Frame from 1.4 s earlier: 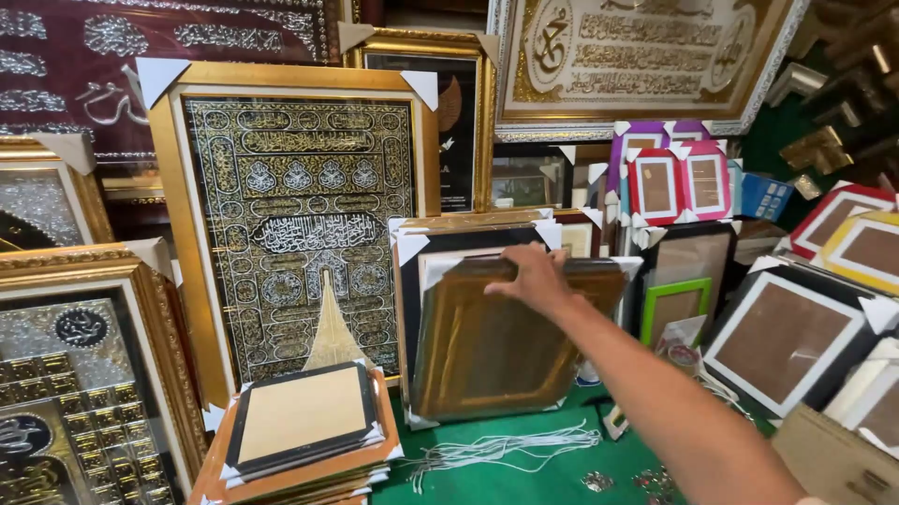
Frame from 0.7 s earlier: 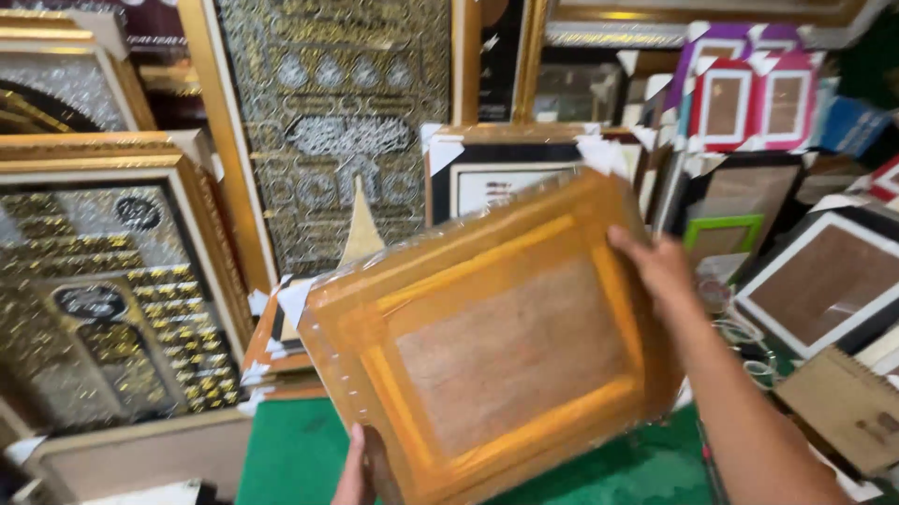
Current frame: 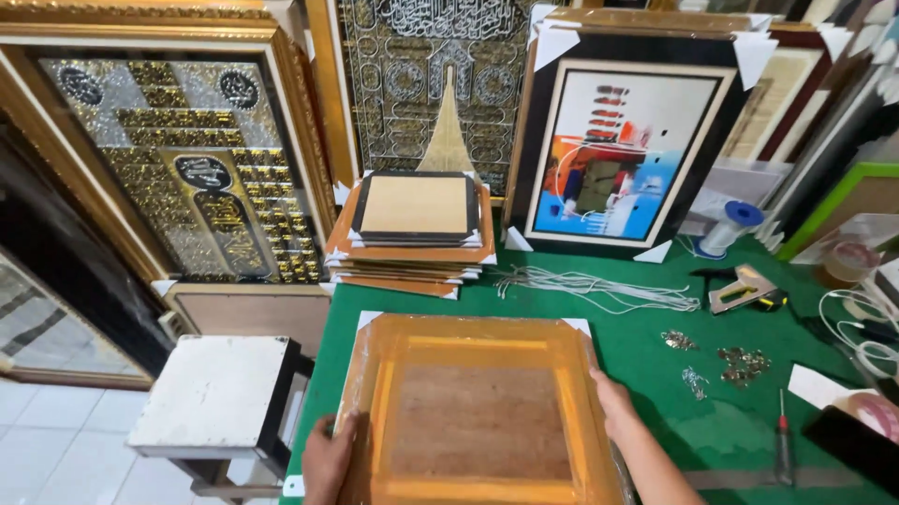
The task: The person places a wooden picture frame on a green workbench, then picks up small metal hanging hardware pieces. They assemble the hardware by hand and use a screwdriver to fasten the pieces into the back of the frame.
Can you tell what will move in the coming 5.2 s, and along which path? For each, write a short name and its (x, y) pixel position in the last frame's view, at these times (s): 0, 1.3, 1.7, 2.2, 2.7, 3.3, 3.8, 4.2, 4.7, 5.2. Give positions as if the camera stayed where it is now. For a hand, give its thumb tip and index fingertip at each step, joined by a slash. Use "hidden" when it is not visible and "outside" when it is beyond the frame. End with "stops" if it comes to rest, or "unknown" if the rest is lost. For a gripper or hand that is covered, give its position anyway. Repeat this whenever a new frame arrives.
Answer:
plastic-wrapped wooden picture frame: (475, 421) (460, 400) (452, 383) stops
left hand: (355, 411)/(342, 423) (354, 387)/(322, 376) (402, 390)/(378, 357) (427, 387)/(405, 355) (647, 418)/(646, 378) (666, 410)/(657, 372) (644, 355)/(655, 362) (608, 346)/(646, 362) (594, 344)/(646, 359) (591, 342)/(643, 358)
right hand: (589, 366)/(591, 378) (559, 363)/(578, 348) (519, 385)/(536, 352) (610, 400)/(615, 382) (699, 392)/(695, 383) (669, 344)/(674, 341) (671, 352)/(667, 349) (680, 345)/(683, 344) (662, 350)/(655, 351) (672, 338)/(666, 331)

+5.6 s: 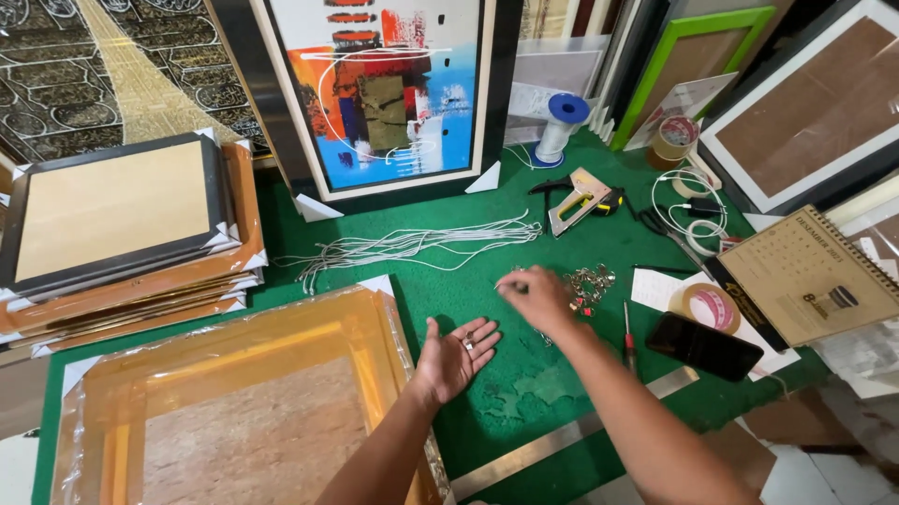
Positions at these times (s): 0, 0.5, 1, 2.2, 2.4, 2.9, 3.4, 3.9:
handful of small metal hangers: (468, 344) (469, 345) (469, 341) (469, 345) (469, 352) (330, 453) (272, 489) (272, 489)
left hand: (427, 319)/(486, 319) (426, 320)/(487, 320) (426, 318)/(487, 318) (433, 317)/(489, 320) (446, 321)/(489, 330) (325, 421)/(352, 426) (237, 431)/(272, 406) (249, 457)/(259, 425)
right hand: (500, 292)/(497, 288) (539, 284)/(534, 278) (522, 279)/(524, 280) (494, 320)/(488, 315) (480, 351)/(469, 339) (354, 443)/(352, 437) (330, 432)/(325, 425) (309, 445)/(300, 438)

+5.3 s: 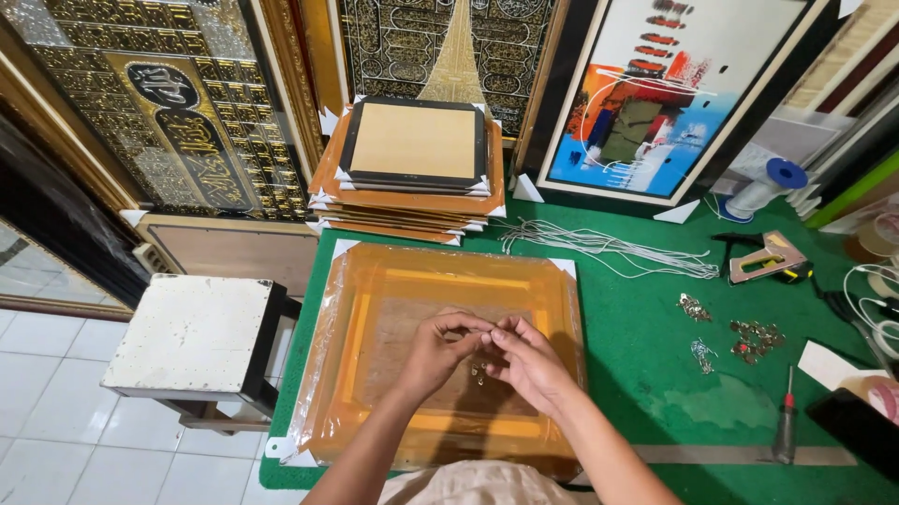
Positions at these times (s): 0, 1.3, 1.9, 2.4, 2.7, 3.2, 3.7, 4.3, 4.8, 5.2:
small metal hanger assembly: hidden hidden hidden hidden hidden hidden (477, 347) (487, 334) (484, 330) (478, 336)
left hand: (490, 337)/(491, 323) (493, 335)/(496, 321) (493, 339)/(497, 338) (480, 342)/(481, 338) (476, 343)/(475, 342) (459, 350)/(450, 342) (471, 351)/(475, 345) (483, 336)/(489, 331) (479, 333)/(486, 332) (479, 336)/(484, 337)
right hand: (491, 332)/(496, 330) (495, 323)/(496, 326) (500, 327)/(496, 317) (487, 340)/(481, 341) (485, 353)/(484, 346) (490, 365)/(484, 352) (492, 351)/(488, 343) (491, 337)/(493, 332) (491, 335)/(487, 331) (485, 339)/(480, 336)

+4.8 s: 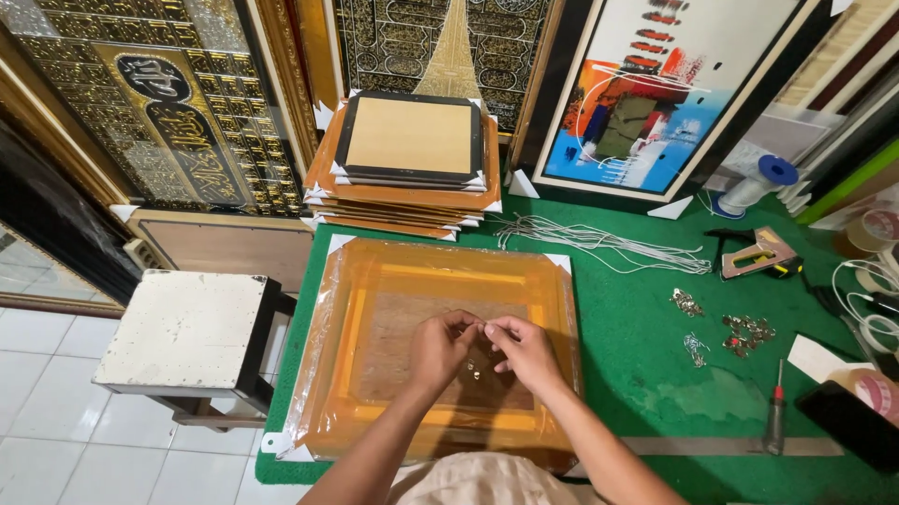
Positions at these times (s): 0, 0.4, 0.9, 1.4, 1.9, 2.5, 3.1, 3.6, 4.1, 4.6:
small metal hanger assembly: (482, 325) (477, 331) (468, 338) (458, 336) (461, 338) (467, 335) (476, 325) (484, 323) (489, 317) (491, 316)
left hand: (478, 329)/(484, 327) (478, 331)/(482, 332) (469, 340)/(473, 340) (458, 340)/(459, 329) (462, 344)/(466, 334) (466, 341)/(468, 332) (475, 329)/(465, 321) (482, 327)/(482, 318) (485, 325)/(487, 318) (484, 321)/(488, 311)
right hand: (489, 330)/(485, 327) (483, 334)/(478, 331) (500, 350)/(498, 345) (499, 354)/(495, 344) (498, 357)/(492, 345) (513, 341)/(513, 333) (488, 330)/(483, 320) (488, 327)/(484, 318) (494, 324)/(496, 311) (499, 319)/(512, 313)

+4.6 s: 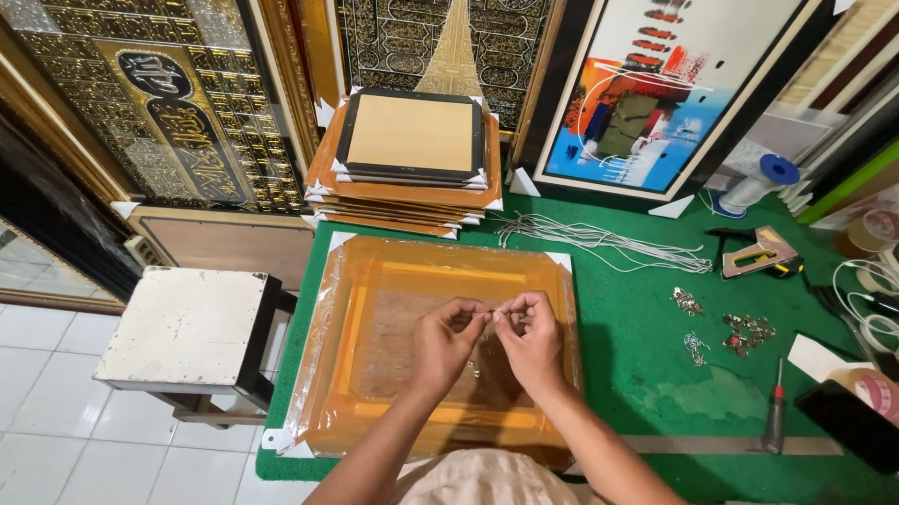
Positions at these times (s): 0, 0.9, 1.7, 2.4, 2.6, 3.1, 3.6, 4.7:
small metal hanger assembly: (492, 313) (460, 333) (460, 331) (455, 343) (453, 338) (462, 333) (469, 326) (457, 327)
left hand: (485, 318)/(489, 308) (455, 339)/(457, 337) (454, 335)/(456, 335) (444, 344)/(444, 343) (443, 341)/(444, 341) (457, 336)/(457, 337) (460, 328)/(461, 325) (448, 332)/(449, 331)
right hand: (500, 316)/(512, 311) (483, 343)/(484, 339) (489, 330)/(488, 333) (469, 357)/(474, 355) (468, 359)/(477, 359) (488, 326)/(487, 329) (482, 322)/(480, 316) (485, 332)/(479, 325)

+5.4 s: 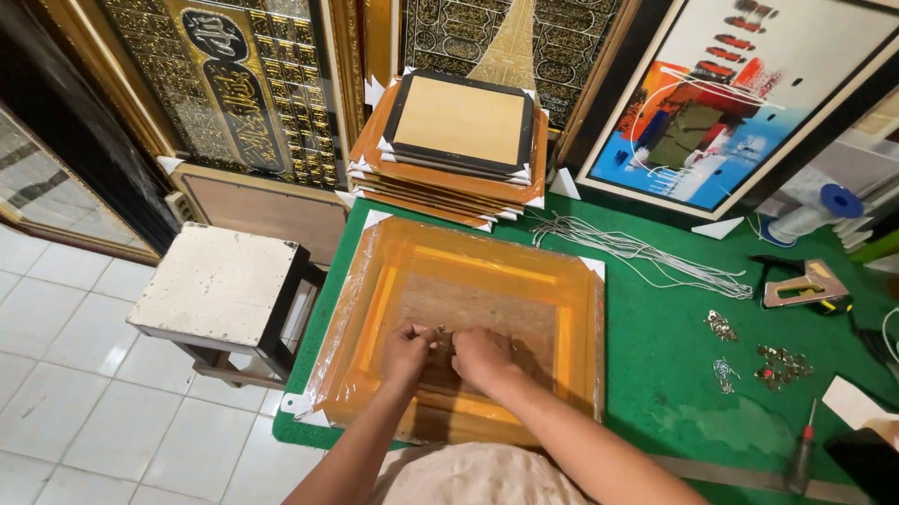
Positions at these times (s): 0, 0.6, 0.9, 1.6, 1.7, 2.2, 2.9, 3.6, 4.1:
small metal hanger assembly: (441, 332) (476, 322) (500, 312) (502, 313) (504, 315) (507, 318) (495, 323) (491, 322) (498, 320)
left hand: (436, 337)/(436, 336) (469, 323)/(470, 325) (492, 314)/(494, 313) (492, 316)/(493, 314) (493, 317)/(494, 314) (498, 321)/(501, 320) (490, 330)/(486, 331) (485, 328)/(482, 330) (490, 325)/(489, 325)
right hand: (455, 359)/(460, 359) (493, 329)/(487, 320) (516, 316)/(509, 308) (513, 316)/(515, 296) (513, 316)/(515, 296) (513, 321)/(515, 305) (530, 330)/(528, 320) (512, 353)/(510, 345) (512, 319)/(508, 309)

